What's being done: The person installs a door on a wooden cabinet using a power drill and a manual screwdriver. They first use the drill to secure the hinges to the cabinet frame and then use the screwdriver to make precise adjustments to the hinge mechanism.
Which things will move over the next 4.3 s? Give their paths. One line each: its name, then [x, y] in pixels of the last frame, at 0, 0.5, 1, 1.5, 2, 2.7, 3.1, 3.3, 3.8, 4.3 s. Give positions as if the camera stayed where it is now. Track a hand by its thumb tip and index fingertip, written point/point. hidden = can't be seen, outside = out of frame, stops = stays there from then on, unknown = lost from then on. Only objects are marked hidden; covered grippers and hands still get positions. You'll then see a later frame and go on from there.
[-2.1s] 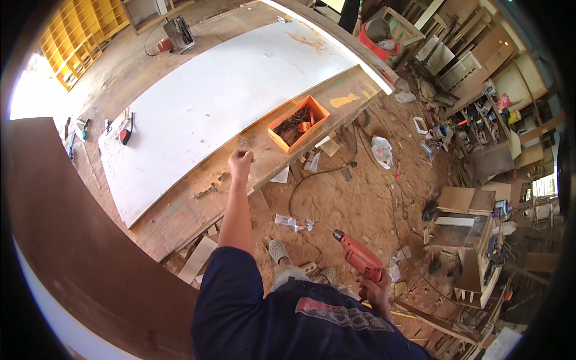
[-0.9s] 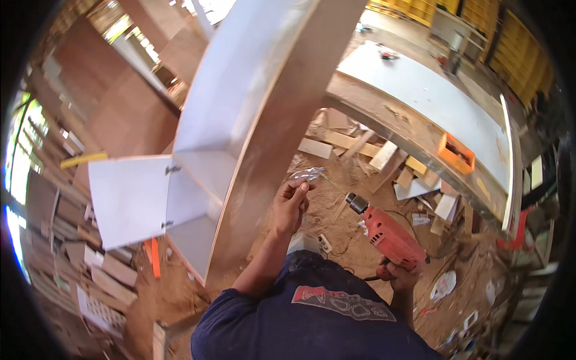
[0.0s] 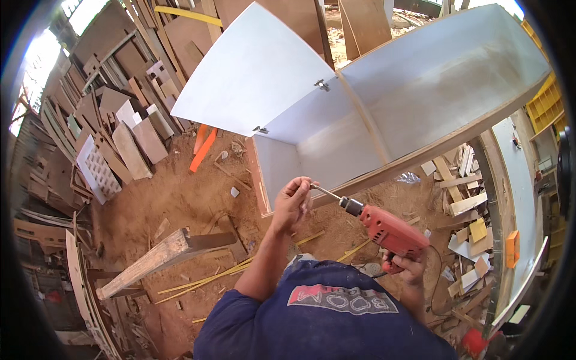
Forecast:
red corded power drill: [391, 232] [316, 185] [283, 176] [270, 174] [268, 169] stops
small metal screw: [312, 184] [260, 152] [256, 149] [266, 147] [265, 140] [265, 137] hidden hidden hidden hidden
left hand: [304, 182]/[309, 182] [250, 150]/[256, 150] [252, 144]/[254, 147] [266, 146]/[267, 147] [267, 143]/[266, 141] [269, 147]/[270, 148] stops
right hand: [396, 257]/[399, 237] [324, 201]/[318, 190] [292, 176]/[281, 182] [278, 176]/[271, 177] stops

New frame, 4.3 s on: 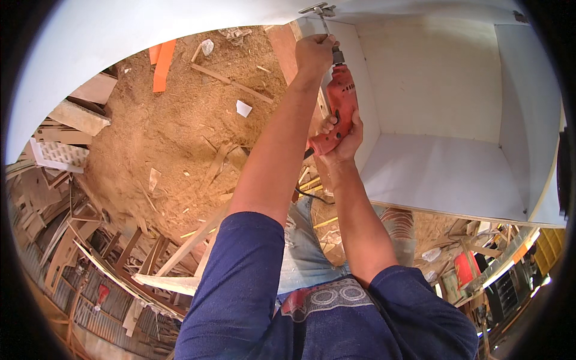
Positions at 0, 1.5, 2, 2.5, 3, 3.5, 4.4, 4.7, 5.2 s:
red corded power drill: [342, 97] [437, 186] [490, 271] [447, 278] [447, 267] [449, 272] stops
white-lined plywood cabinet door: [90, 36] [90, 36] hidden hidden [527, 176] [535, 173] hidden hidden hidden
left hand: [333, 36]/[334, 41] [193, 141]/[198, 128] unknown
right hand: [359, 112]/[335, 110] [448, 204]/[430, 196] [479, 286]/[483, 275] [440, 287]/[441, 281] [441, 275]/[442, 270] [444, 281]/[443, 277] stops

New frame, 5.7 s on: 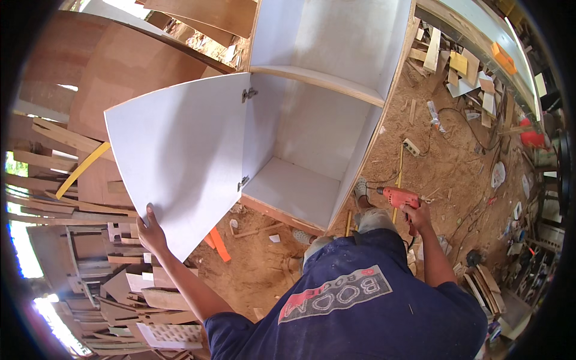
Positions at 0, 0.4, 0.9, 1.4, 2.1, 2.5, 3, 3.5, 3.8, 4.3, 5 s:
red corded power drill: [402, 198] [405, 198] [366, 197] [321, 244] [321, 127] [310, 114] [303, 117] [300, 121] [299, 121] [295, 116] [294, 115]
small metal screw: hidden hidden hidden [223, 204] [258, 121] [258, 106] [258, 102] [257, 100] [256, 100] hidden hidden
left hand: [148, 208]/[139, 214] [154, 215]/[150, 219] [262, 192]/[264, 184] [211, 201]/[219, 200] [251, 117]/[255, 119] [254, 106]/[258, 106] [254, 103]/[258, 102] [256, 101]/[259, 100] [257, 103]/[259, 102] [337, 90]/[327, 77] [331, 86]/[321, 77]
right hand: [402, 206]/[405, 205] [406, 208]/[409, 205] [375, 218]/[376, 195] [332, 274]/[336, 229] [330, 133]/[326, 135] [316, 118]/[313, 120] [307, 124]/[304, 123] [305, 129]/[301, 128] [302, 128]/[300, 127] [302, 127]/[307, 119] [302, 126]/[306, 119]

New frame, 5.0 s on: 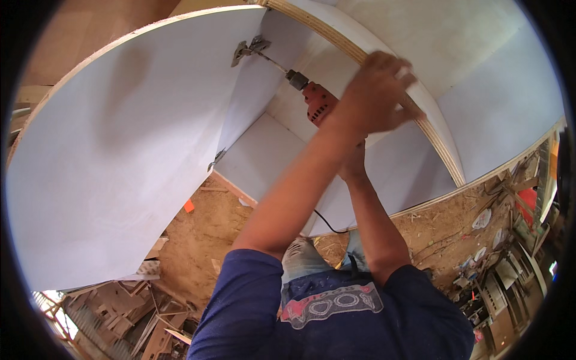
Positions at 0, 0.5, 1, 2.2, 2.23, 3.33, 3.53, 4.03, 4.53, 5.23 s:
red corded power drill: [321, 105] [333, 118] [332, 117] [375, 181] [374, 183] [429, 257] [436, 294] [473, 309] [535, 263] [556, 134]
left hand: [419, 111]/[410, 82] outside outside [270, 69]/[269, 73] [264, 63]/[265, 69] [315, 239]/[309, 232] [320, 243]/[314, 236] [458, 323]/[473, 299] [537, 265]/[545, 250] [553, 142]/[557, 128]
right hand: [331, 134]/[339, 119] [334, 131]/[334, 130] [333, 131]/[333, 128] [378, 198]/[373, 190] [378, 201]/[373, 191] [429, 273]/[427, 262] [434, 304]/[436, 293] [459, 322]/[477, 305] [507, 287]/[518, 277] [523, 250]/[522, 246]

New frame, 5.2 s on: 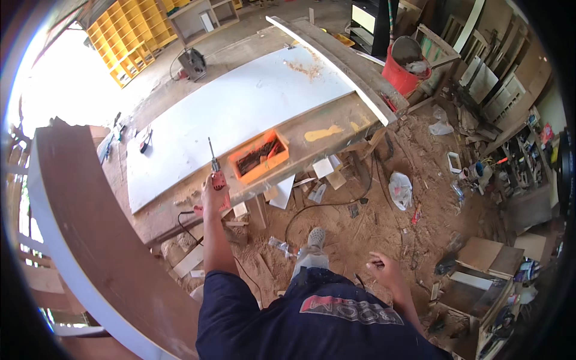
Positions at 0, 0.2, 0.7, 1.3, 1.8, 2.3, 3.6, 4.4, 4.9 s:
left hand: [228, 189]/[212, 175] [226, 179]/[215, 167] [254, 129]/[254, 127] [402, 201]/[399, 198] [448, 186]/[446, 184] [471, 178]/[468, 176] [531, 244]/[530, 245] [528, 261]/[526, 257] [528, 259]/[526, 255]
right hand: [369, 265]/[372, 253] [370, 247]/[374, 237] [397, 252]/[400, 245] [472, 255]/[472, 253] [496, 250]/[498, 255] [517, 241]/[518, 259] [525, 258]/[529, 266] [516, 291]/[513, 292] [510, 294]/[508, 295]

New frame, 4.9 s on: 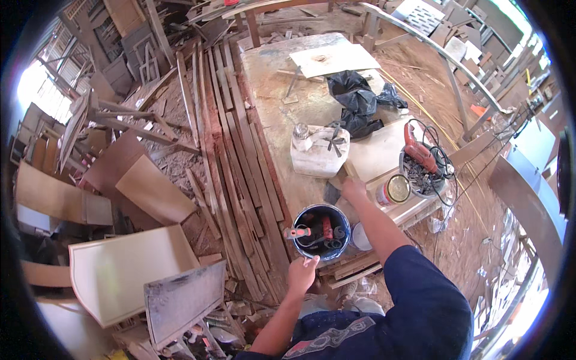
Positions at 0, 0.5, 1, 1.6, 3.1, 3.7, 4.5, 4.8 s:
gray-handled screwdriver: hidden [423, 221] [431, 331] [454, 325] [524, 225] [535, 184] [539, 172] [540, 174]
left hand: [318, 258]/[312, 264] [306, 253]/[305, 258] [398, 298]/[391, 295] [461, 311]/[457, 312] [522, 213]/[521, 215] [534, 175]/[533, 177] [531, 144]/[531, 146] [537, 135]/[537, 136]
right hand: [346, 186]/[347, 184] [451, 214]/[446, 210] [433, 326]/[426, 325] [453, 337]/[449, 332] [529, 230]/[523, 232] [537, 191]/[534, 192] [540, 173]/[538, 174] [541, 175]/[539, 175]

